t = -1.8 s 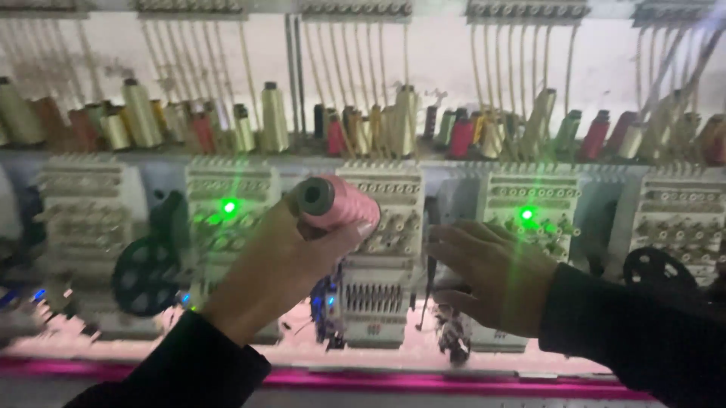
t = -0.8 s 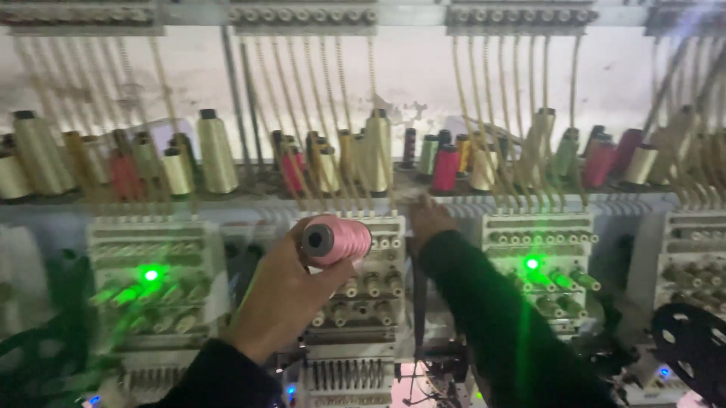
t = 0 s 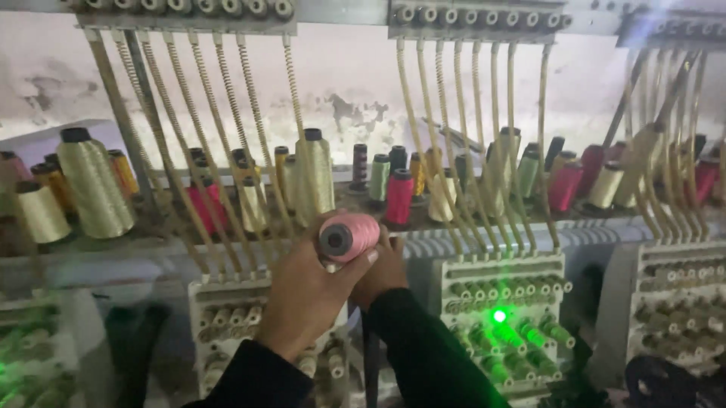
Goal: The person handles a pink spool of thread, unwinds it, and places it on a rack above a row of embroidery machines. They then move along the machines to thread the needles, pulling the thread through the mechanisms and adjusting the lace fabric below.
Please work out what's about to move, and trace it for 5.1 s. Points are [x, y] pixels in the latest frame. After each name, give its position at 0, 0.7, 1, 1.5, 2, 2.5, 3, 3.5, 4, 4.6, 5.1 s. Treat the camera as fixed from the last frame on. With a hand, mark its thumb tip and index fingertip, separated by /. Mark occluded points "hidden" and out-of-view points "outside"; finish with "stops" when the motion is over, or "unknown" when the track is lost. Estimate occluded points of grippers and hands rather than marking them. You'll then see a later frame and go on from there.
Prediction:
full pink thread spool: [348, 237] [327, 196] [343, 142] hidden [370, 105] [371, 156] [377, 182] stops
nearly empty dark spool with pink thread: [360, 167] [360, 167] [360, 167] [385, 148] [402, 198] [402, 200] [392, 191] [392, 341] outside [625, 331] [334, 153]
left hand: [373, 251]/[358, 217] [336, 215]/[342, 215] [315, 219]/[335, 204] [366, 175]/[364, 199] [362, 117]/[332, 108] [364, 148]/[357, 140] [366, 195]/[351, 185] [337, 249]/[340, 253] [351, 340]/[365, 335] [223, 291]/[260, 295] [293, 246]/[307, 243]
right hand: [340, 262]/[337, 227] [351, 180]/[349, 162] [347, 168]/[348, 167] [350, 175]/[369, 136] [381, 208]/[420, 187] [382, 204]/[419, 186] [368, 199]/[415, 181] [367, 369]/[401, 312] outside [660, 308]/outside [295, 157]/[337, 127]

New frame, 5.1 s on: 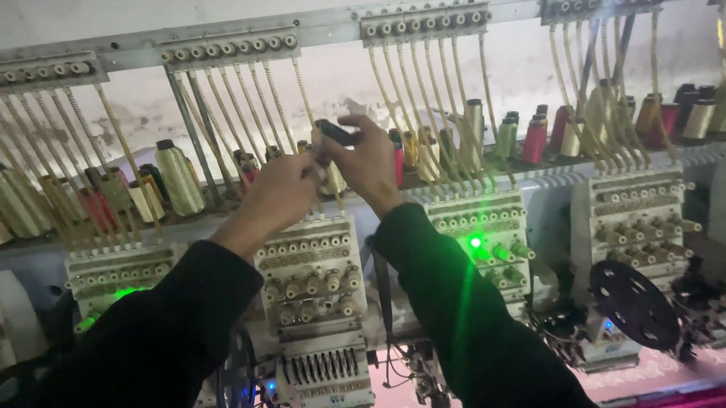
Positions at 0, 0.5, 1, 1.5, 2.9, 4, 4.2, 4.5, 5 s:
nearly empty dark spool with pink thread: [338, 134] [342, 184] [418, 259] [420, 354] hidden [462, 309] [399, 345] outside outside
left hand: [320, 184]/[328, 187] [338, 159]/[348, 160] [338, 183]/[343, 189] [355, 209]/[348, 211] [400, 165]/[382, 145] [416, 299]/[395, 270] [362, 374]/[345, 330] outside outside
right hand: [315, 140]/[339, 120] [355, 205]/[334, 168] [422, 234]/[421, 240] [402, 319]/[389, 317] [423, 379]/[405, 395] [422, 300]/[440, 294] [368, 338]/[372, 302] outside outside

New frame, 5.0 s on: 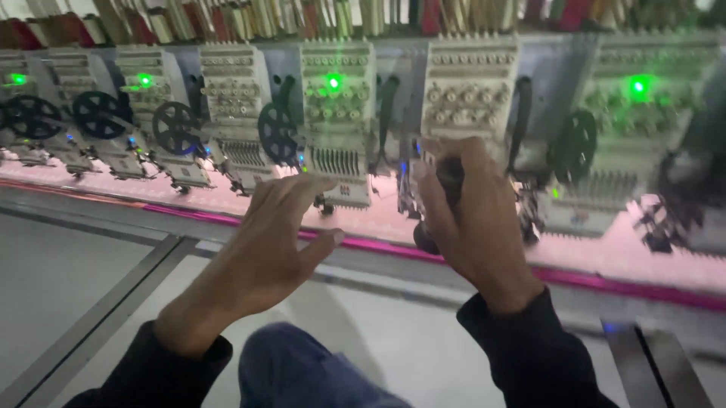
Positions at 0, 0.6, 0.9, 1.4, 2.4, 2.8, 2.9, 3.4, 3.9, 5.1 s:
nearly empty dark spool with pink thread: [442, 195] [355, 400] outside outside outside outside outside outside outside hidden
left hand: [334, 234]/[339, 184] [248, 385]/[245, 315] outside/[207, 371] outside unknown
right hand: [421, 166]/[438, 174] [346, 386]/[365, 336] outside/[356, 389] outside unknown

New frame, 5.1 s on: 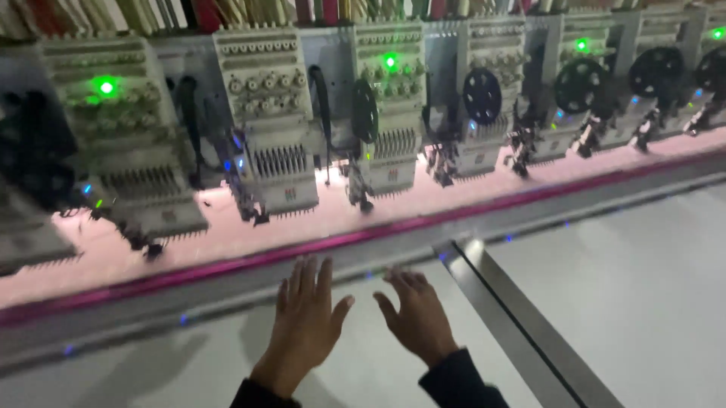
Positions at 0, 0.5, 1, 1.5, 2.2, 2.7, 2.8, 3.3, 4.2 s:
length of pink thread: hidden hidden [374, 210] [374, 210] [367, 230] [373, 235] [372, 239] [357, 243] [330, 250]
left hand: [351, 306]/[326, 266] [349, 249]/[341, 224] [354, 239]/[355, 236] [355, 238]/[357, 238] [369, 219]/[369, 228] [365, 244]/[369, 250] [360, 251]/[363, 256] [342, 237]/[350, 236] [334, 241]/[339, 245]
right hand: [376, 301]/[383, 283] [371, 234]/[370, 228] [380, 219]/[382, 212] [378, 217]/[376, 217] [371, 241]/[370, 246] [374, 216]/[369, 219] [372, 215]/[366, 218] [352, 243]/[348, 250] [367, 210]/[367, 215]

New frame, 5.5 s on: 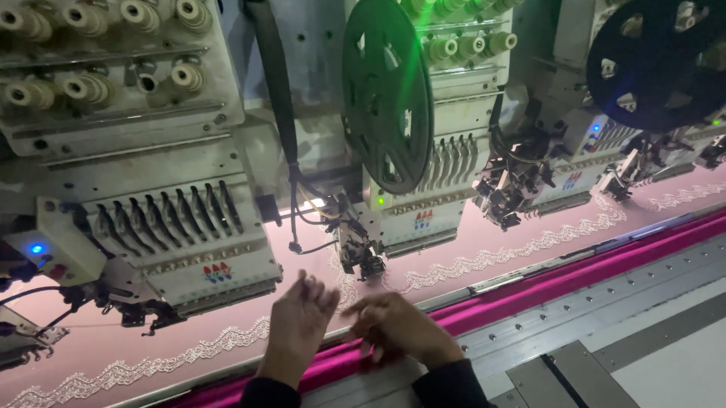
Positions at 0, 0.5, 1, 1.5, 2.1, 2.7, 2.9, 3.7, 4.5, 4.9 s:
length of pink thread: hidden hidden [386, 329] [385, 283] hidden hidden hidden hidden hidden hidden
left hand: [307, 276]/[316, 283] [351, 280]/[365, 285] [370, 303]/[381, 316] [385, 290]/[390, 308] [364, 318]/[344, 342] [377, 288]/[350, 320] [386, 316]/[359, 353] unknown
right hand: [359, 318]/[347, 322] [335, 367]/[321, 373] [402, 267]/[398, 270] [398, 254]/[398, 252] [394, 246]/[393, 250] [393, 282]/[356, 281] [369, 389]/[350, 370] unknown

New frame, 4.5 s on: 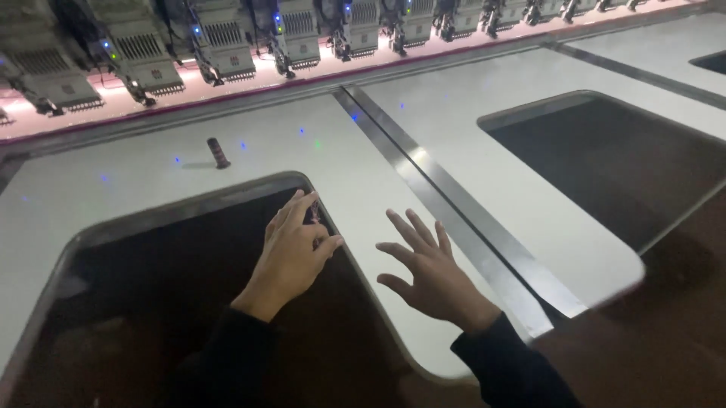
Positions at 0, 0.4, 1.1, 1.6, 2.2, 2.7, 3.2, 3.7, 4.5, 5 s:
nearly empty dark spool with pink thread: [218, 153] [218, 153] [218, 153] [218, 153] [218, 153] [218, 153] [234, 177] [42, 192] hidden hidden
length of pink thread: [314, 215] [424, 374] outside [359, 377] [116, 216] hidden hidden hidden hidden hidden
left hand: [344, 236]/[333, 251] [455, 405]/outside outside [381, 404]/outside [145, 233]/[141, 252] [134, 178]/[129, 182] [101, 146]/[101, 151] outside unknown
right hand: [377, 281]/[378, 251] outside/[502, 396] [517, 364]/[521, 346] [487, 362]/[493, 345] [213, 234]/[220, 208] [198, 172]/[198, 162] [224, 174]/[215, 167] [56, 202]/[42, 189] unknown

